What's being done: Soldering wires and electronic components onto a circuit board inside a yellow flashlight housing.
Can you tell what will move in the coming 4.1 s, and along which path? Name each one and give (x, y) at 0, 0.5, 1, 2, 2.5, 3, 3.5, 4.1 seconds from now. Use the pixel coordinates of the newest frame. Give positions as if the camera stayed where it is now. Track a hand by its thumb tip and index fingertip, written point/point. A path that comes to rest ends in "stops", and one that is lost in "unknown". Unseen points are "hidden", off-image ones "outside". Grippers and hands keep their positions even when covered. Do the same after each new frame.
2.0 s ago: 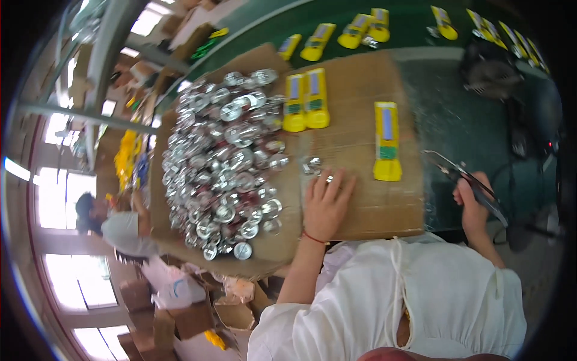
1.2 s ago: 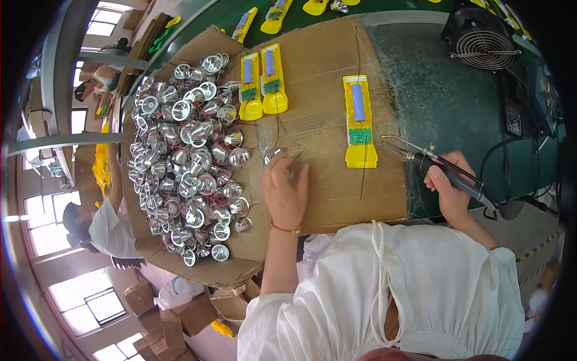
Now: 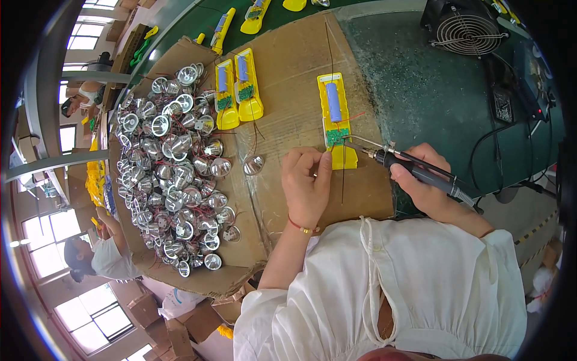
soldering iron with solder feeder: (417, 171) (421, 171) (422, 168) (414, 162) (442, 154) (452, 147) (454, 145) (457, 132)
yellow flashlight housing: (336, 120) (336, 120) (336, 120) (336, 120) (338, 119) outside outside outside
yellow flashlight housing: (295, 4) (295, 4) (295, 4) (295, 4) (295, 4) (295, 4) outside (334, 108)
silver reflector with wires: hidden (312, 170) (315, 170) (311, 167) (327, 181) (375, 5) outside outside
silver reflector with wires: (253, 164) (253, 164) (253, 164) (253, 164) (253, 164) hidden hidden (244, 152)
left hand: (327, 155)/(323, 159) (327, 155)/(324, 160) (329, 157)/(325, 162) (328, 152)/(326, 155) (316, 151)/(317, 153) outside (326, 15)/(319, 2) (263, 141)/(242, 138)
right hand: (394, 165)/(405, 161) (399, 163)/(405, 158) (400, 162)/(406, 159) (392, 156)/(399, 155) (425, 144)/(429, 141) (432, 134)/(437, 133) (431, 134)/(438, 131) (443, 123)/(445, 122)

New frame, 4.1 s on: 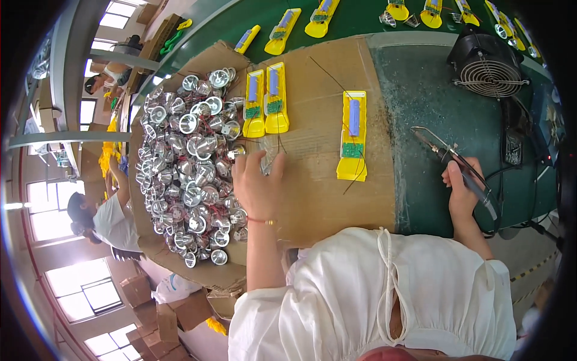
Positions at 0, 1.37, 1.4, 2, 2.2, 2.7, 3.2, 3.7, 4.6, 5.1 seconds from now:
soldering iron with solder feeder: (463, 171) (419, 193) (420, 193) (419, 186) (419, 186) (436, 187) (429, 195) (420, 196) (435, 194) (428, 191)
silver reflector with wires: (265, 164) (323, 180) (324, 180) hidden hidden hidden hidden (331, 176) hidden hidden
left hand: (283, 156)/(265, 151) (340, 165)/(337, 166) (341, 165)/(339, 166) (342, 161)/(339, 164) (343, 161)/(340, 165) (342, 160)/(337, 165) (347, 165)/(342, 162) (349, 167)/(346, 167) stops
right hand: (451, 161)/(453, 160) (401, 188)/(408, 182) (400, 186)/(406, 181) (399, 176)/(405, 174) (398, 177)/(404, 176) (420, 176)/(425, 173) (409, 185)/(413, 181) (402, 186)/(408, 184) (420, 181)/(423, 179) (406, 182)/(412, 180)

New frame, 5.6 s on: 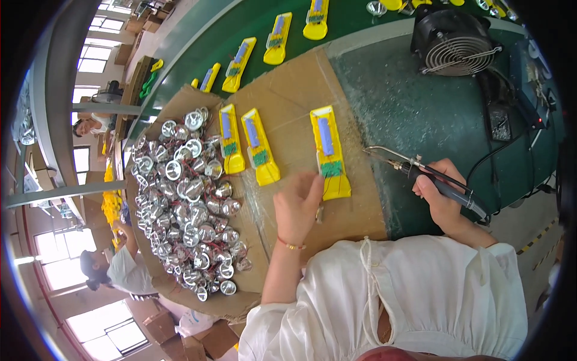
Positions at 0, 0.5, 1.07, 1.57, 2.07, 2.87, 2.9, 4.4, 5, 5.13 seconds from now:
soldering iron with solder feeder: (435, 183) (443, 183) (444, 175) (446, 176) (448, 167) (451, 168) (451, 170) (429, 184) (406, 192) (404, 193)
yellow flashlight housing: (329, 152) (368, 10) stops
yellow flashlight housing: (316, 18) (313, 5) (320, 16) (328, 15) (296, 100) (330, 157) stops
yellow flashlight housing: (278, 38) (278, 38) (278, 38) (293, 28) (265, 115) (264, 138) stops
yellow flashlight housing: (259, 147) (259, 147) (237, 129) (242, 134) stops
silver reflector with wires: (319, 213) (347, 35) stops
silver reflector with wires: hidden hidden hidden hidden hidden (252, 228) (252, 228) (300, 214) (304, 208) (304, 208)
left hand: (323, 183)/(319, 188) (328, 20)/(320, 22) (253, 138)/(240, 116) (320, 34)/(308, 32) (286, 128)/(284, 127) (244, 194)/(241, 194) (257, 193)/(256, 193) (324, 186)/(322, 184) stops
right hand: (419, 177)/(424, 174) (422, 174)/(427, 172) (429, 171)/(433, 168) (428, 167)/(433, 166) (433, 159)/(435, 158) (441, 162)/(441, 160) (438, 166)/(439, 162) (416, 177)/(420, 170) (380, 189)/(385, 183) (379, 188)/(384, 185)

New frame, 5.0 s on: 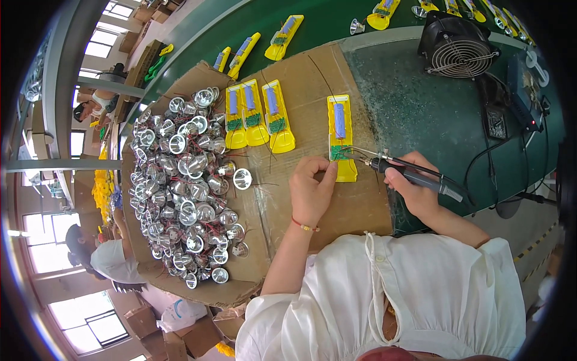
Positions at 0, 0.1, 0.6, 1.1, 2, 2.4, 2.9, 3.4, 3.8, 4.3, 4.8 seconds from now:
soldering iron with solder feeder: (413, 175) (411, 176) (419, 176) (442, 163) (439, 154) (440, 158) (413, 182) (409, 174) (421, 177) (421, 181) (415, 179)
yellow flashlight housing: (341, 138) (341, 138) (341, 138) (346, 125) (385, 8) stops
yellow flashlight housing: (284, 37) (284, 37) (284, 37) (284, 37) (336, 133) (338, 139) stops
silver reflector with wires: (319, 176) (319, 176) (316, 175) (337, 183) (363, 19) stops
silver reflector with wires: (242, 179) (242, 179) (242, 179) (242, 179) (242, 179) (241, 180) hidden hidden hidden (319, 183) (329, 192)
left hand: (332, 164)/(329, 166) (332, 165)/(329, 166) (331, 164)/(328, 167) (334, 153)/(332, 156) (342, 147)/(316, 115) (262, 186)/(262, 178) (326, 171)/(324, 174) (334, 164)/(330, 170) (332, 164)/(328, 169) (335, 170)/(332, 169) (335, 168)/(332, 170)
right hand: (388, 171)/(393, 166) (388, 170)/(392, 168) (398, 167)/(401, 165) (424, 154)/(427, 153) (426, 148)/(426, 147) (429, 147)/(428, 146) (390, 178)/(397, 172) (386, 167)/(392, 165) (398, 169)/(403, 167) (398, 174)/(402, 170) (394, 172)/(399, 171)

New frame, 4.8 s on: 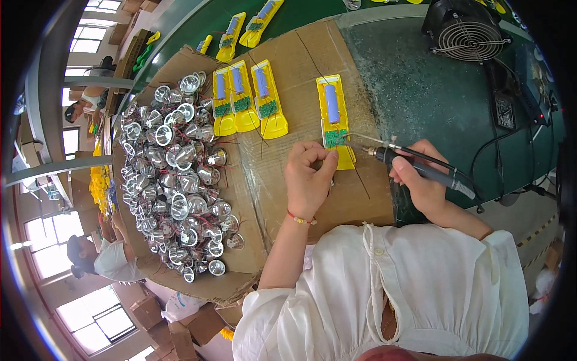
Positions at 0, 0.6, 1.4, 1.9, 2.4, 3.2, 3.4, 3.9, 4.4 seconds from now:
soldering iron with solder feeder: (420, 168) (440, 156) (439, 151) (443, 141) (449, 142) (415, 171) (407, 164) (410, 161) (432, 165)
yellow flashlight housing: (334, 122) (336, 120) outside stops
yellow flashlight housing: (261, 22) (261, 22) (278, 6) (321, 109) (326, 122) stops
silver reflector with wires: (326, 180) (327, 181) (327, 5) stops
silver reflector with wires: hidden hidden hidden (175, 115) (168, 135) (311, 182) (315, 186) (316, 186) (307, 184)
left hand: (332, 152)/(329, 154) (320, 151)/(316, 149) (285, 20)/outside (339, 126)/(312, 88) (180, 131)/(170, 138) (316, 153)/(313, 156) (319, 153)/(316, 159) (319, 152)/(316, 157) (290, 173)/(290, 164)
right hand: (397, 159)/(403, 158) (422, 150)/(425, 148) (429, 146)/(432, 147) (428, 130)/(428, 130) (434, 129)/(432, 130) (390, 166)/(399, 160) (382, 158)/(389, 155) (386, 152)/(392, 151) (410, 157)/(415, 153)

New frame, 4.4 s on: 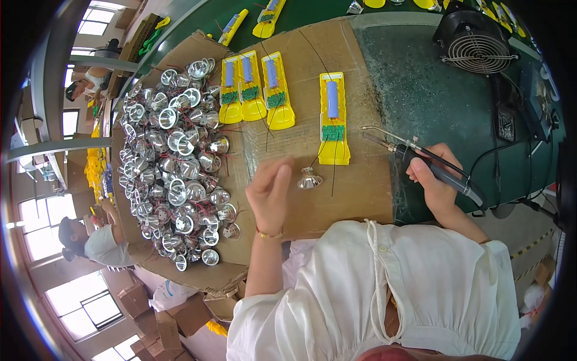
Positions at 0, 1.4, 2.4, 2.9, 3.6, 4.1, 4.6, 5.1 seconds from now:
soldering iron with solder feeder: (433, 169) (411, 166) (443, 166) (450, 162) (448, 161) (461, 147) (455, 150) (456, 152)
yellow flashlight housing: (334, 118) (334, 118) (334, 118) (346, 85) outside stops
yellow flashlight housing: (269, 16) (269, 16) (269, 16) (269, 16) (308, 22) (327, 123) stops
silver reflector with wires: (309, 179) (322, 180) (323, 181) (343, 142) (353, 22) stops
left hand: (293, 167)/(293, 158) (330, 142)/(323, 142) (330, 145)/(324, 146) (331, 114)/(329, 120) (316, 39)/(307, 17) (481, 265)/(515, 231) (112, 163)/(99, 137) (182, 111)/(185, 111)
right hand: (412, 159)/(417, 156) (383, 160)/(389, 155) (427, 154)/(430, 153) (433, 151)/(437, 151) (432, 149)/(435, 149) (450, 135)/(449, 138) (443, 134)/(443, 137) (442, 135)/(443, 139)

